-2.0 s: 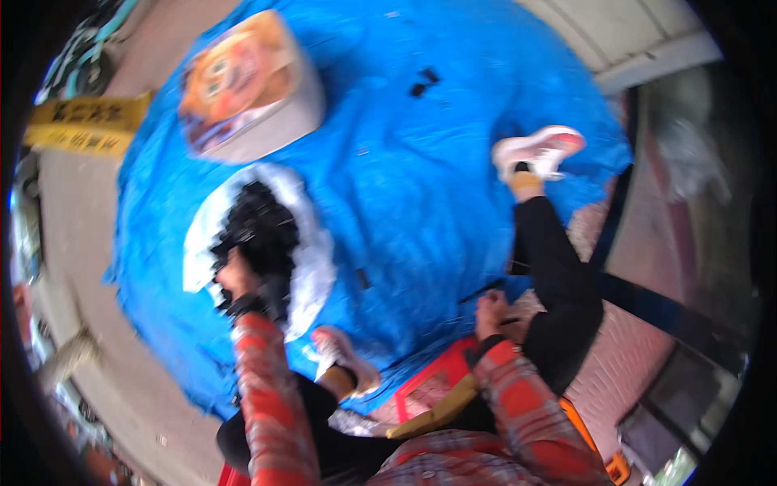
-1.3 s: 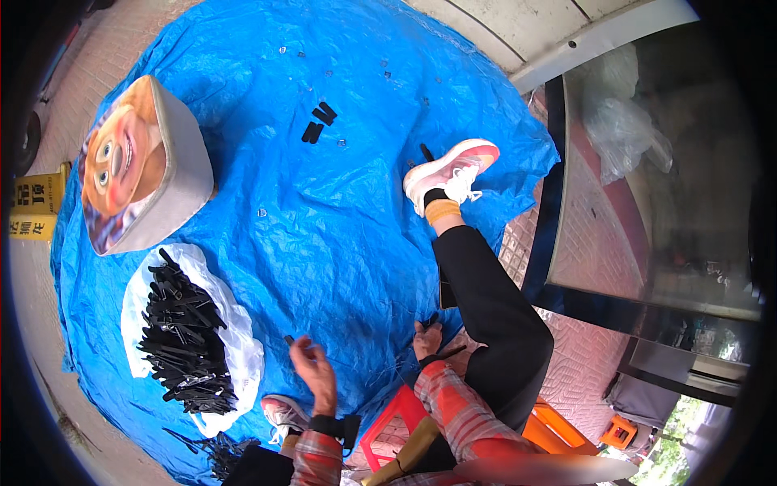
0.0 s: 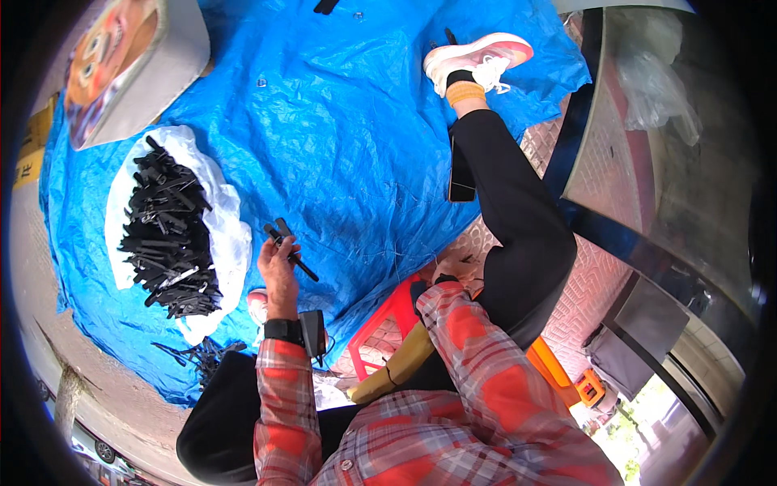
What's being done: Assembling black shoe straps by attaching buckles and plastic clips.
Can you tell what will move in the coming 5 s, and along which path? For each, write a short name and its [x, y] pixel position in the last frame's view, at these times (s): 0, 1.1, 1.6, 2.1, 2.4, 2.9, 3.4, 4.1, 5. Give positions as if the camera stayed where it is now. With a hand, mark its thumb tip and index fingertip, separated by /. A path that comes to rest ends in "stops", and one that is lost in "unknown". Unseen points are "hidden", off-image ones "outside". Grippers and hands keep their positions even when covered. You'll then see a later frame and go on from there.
small handful of black straps: [289, 248] [295, 389] [237, 417] [199, 415] [199, 418] [228, 386] [216, 378] [244, 373] [219, 341]
black strap with metal buckle: hidden hidden [461, 127] [461, 127] [461, 127] [461, 127] [461, 127] [448, 127] [461, 245]
blue tarp: [310, 152] [310, 152] [310, 152] [310, 152] [330, 118] [387, 111] [290, 85] stops
left hand: [281, 239]/[274, 236] [280, 387]/[279, 370] [242, 434]/[240, 405] [190, 409]/[197, 404] [195, 407]/[203, 396] [221, 380]/[225, 376] [223, 379]/[221, 371] [242, 367]/[245, 364] [250, 332]/[237, 309]
right hand: [459, 219]/[467, 217] [320, 402]/[305, 394] [250, 403]/[233, 394] [421, 244]/[426, 237] [352, 241]/[351, 229] [405, 241]/[408, 237] [414, 209]/[416, 192] [451, 153]/[456, 144] [459, 222]/[450, 219]

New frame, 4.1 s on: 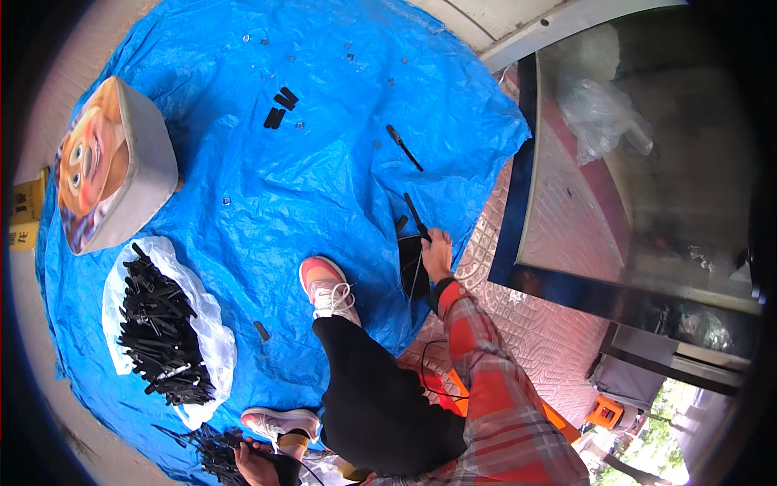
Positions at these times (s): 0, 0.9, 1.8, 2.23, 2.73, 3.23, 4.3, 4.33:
small handful of black straps: [249, 448] [225, 427] [238, 376] outside [205, 481] [154, 375] hidden hidden
black strap with metal buckle: [418, 219] [408, 356] [272, 391] outside [254, 481] [197, 463] [144, 360] [146, 359]
left hand: [246, 443]/[249, 441] [249, 422]/[238, 405] [274, 388]/[270, 380] outside/[243, 484] [194, 481]/[196, 470] [163, 372]/[157, 368] outside outside
right hand: [425, 241]/[429, 231] [416, 328]/[406, 328] [327, 338]/[309, 331] outside/[319, 475] [226, 470]/[225, 468] [217, 456]/[218, 455] [150, 360]/[145, 349] [153, 357]/[147, 347]

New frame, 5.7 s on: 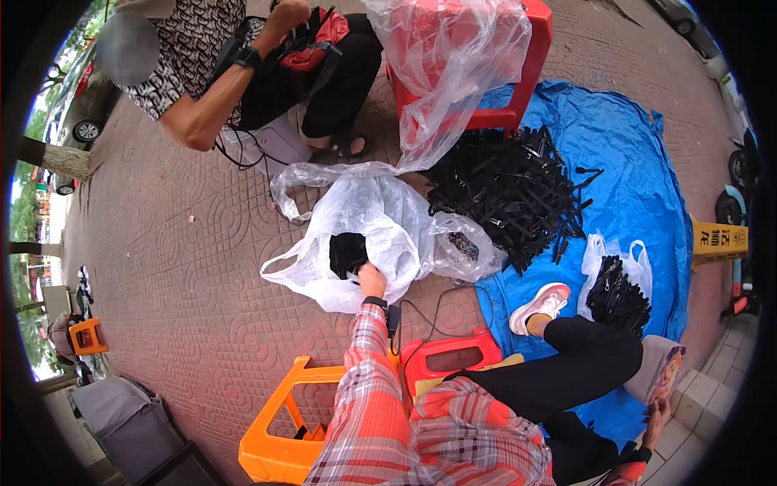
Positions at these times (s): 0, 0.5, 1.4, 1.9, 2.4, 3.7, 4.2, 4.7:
black shoe strap: hidden [350, 262] [559, 327] [616, 356] [623, 342] [584, 414] stops
left hand: [373, 271]/[371, 266] [349, 266]/[349, 262] [456, 249]/[455, 247] [439, 245]/[433, 229] [434, 243]/[434, 242] [591, 400]/[592, 395] [591, 404]/[596, 394] [584, 399]/[588, 391]
right hand: [658, 399]/[657, 399] [660, 415]/[658, 417] [552, 352]/[546, 351] [610, 362]/[601, 359] [617, 365]/[610, 346] [574, 430]/[589, 415] [576, 424]/[584, 409] [576, 423]/[578, 411]

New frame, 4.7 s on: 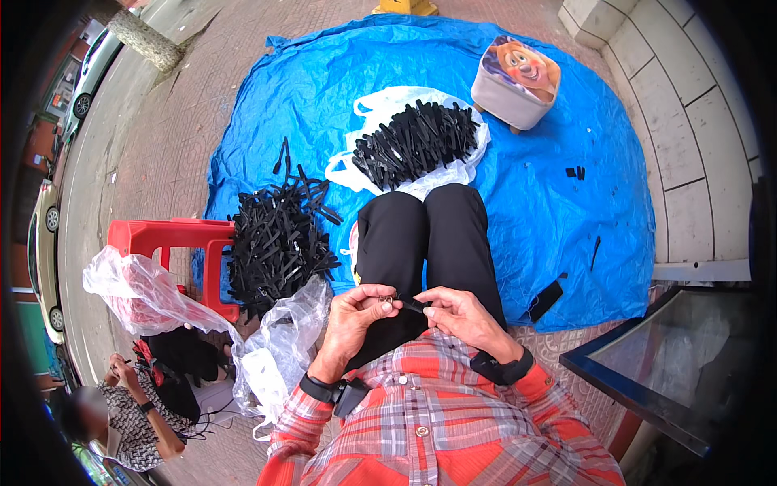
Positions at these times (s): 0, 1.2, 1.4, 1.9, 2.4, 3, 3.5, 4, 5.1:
black shoe strap: [412, 305] [391, 322] [387, 328] [399, 323] [400, 304] [402, 315] [411, 295] [406, 296] [389, 296]
small metal buckle: [390, 300] [403, 323] [400, 331] [406, 322] hidden hidden [405, 297] [401, 298] [388, 293]
left hand: [388, 303]/[390, 289] [398, 330]/[398, 312] [397, 340]/[399, 322] [406, 328]/[403, 317] [401, 314]/[397, 305] [398, 306]/[401, 295] [402, 298]/[407, 291] [398, 299]/[403, 292] [378, 294]/[385, 280]
right hand: [429, 311]/[418, 301] [408, 322]/[403, 322] [410, 334]/[409, 340] [409, 321]/[415, 308] [401, 304]/[407, 305] [402, 302]/[408, 301] [418, 280]/[414, 292] [418, 278]/[413, 291] [395, 318]/[390, 298]

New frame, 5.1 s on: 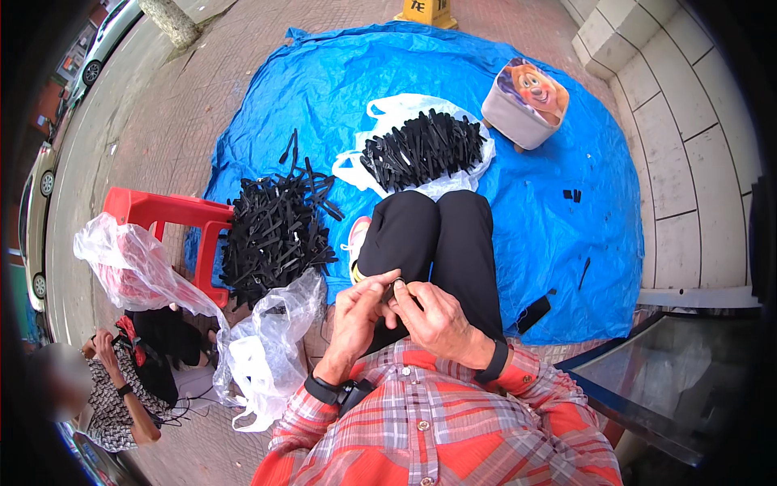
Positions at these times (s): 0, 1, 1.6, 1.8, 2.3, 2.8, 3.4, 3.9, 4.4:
black shoe strap: [398, 287] [400, 302] [414, 311] [414, 311] [402, 322] [404, 303] [459, 162] [456, 152] [439, 136]
small metal buckle: [397, 283] [396, 303] [413, 311] [414, 311] [412, 322] [416, 306] [463, 171] [453, 148] [440, 140]
left hand: [387, 283]/[394, 272] [403, 310]/[399, 296] [413, 318]/[410, 302] [415, 317]/[412, 301] [416, 326]/[414, 305] [406, 310]/[406, 301] [270, 349]/[271, 345] [307, 341]/[309, 340] [301, 329]/[306, 327]
right hand: [401, 309]/[400, 288] [406, 302]/[396, 298] [422, 308]/[417, 306] [423, 307]/[422, 297] [417, 320]/[412, 319] [415, 304]/[423, 309] [472, 183]/[465, 174] [451, 153]/[453, 147] [439, 142]/[442, 138]

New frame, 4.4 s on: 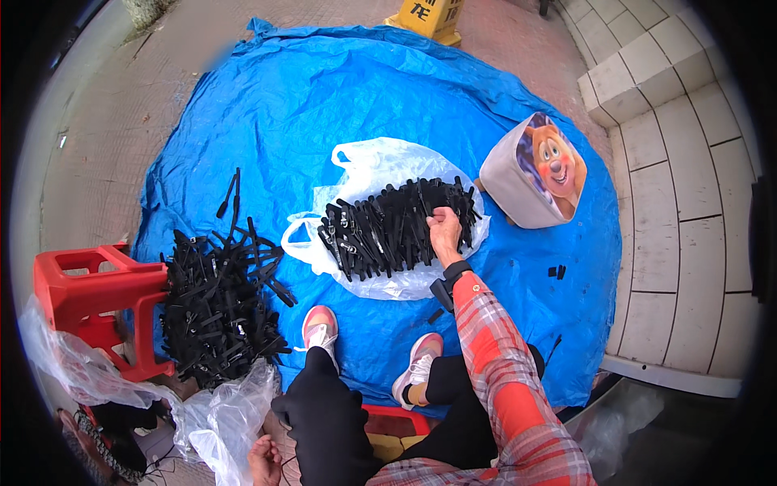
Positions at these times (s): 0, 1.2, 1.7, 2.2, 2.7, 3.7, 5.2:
small metal buckle: hidden [305, 483] outside [271, 481] [294, 467] [276, 482] outside
left hand: [264, 442]/[268, 436] [252, 426]/[253, 425] [224, 448]/[223, 452] [261, 377]/[254, 374] [253, 387]/[253, 383] [251, 485]/[249, 474] [259, 379]/[248, 375]
right hand: [428, 219]/[432, 213] outside/[304, 479] [280, 485]/[284, 479] [267, 480]/[270, 475] [291, 468]/[291, 458] [267, 475]/[263, 475] [270, 485]/outside

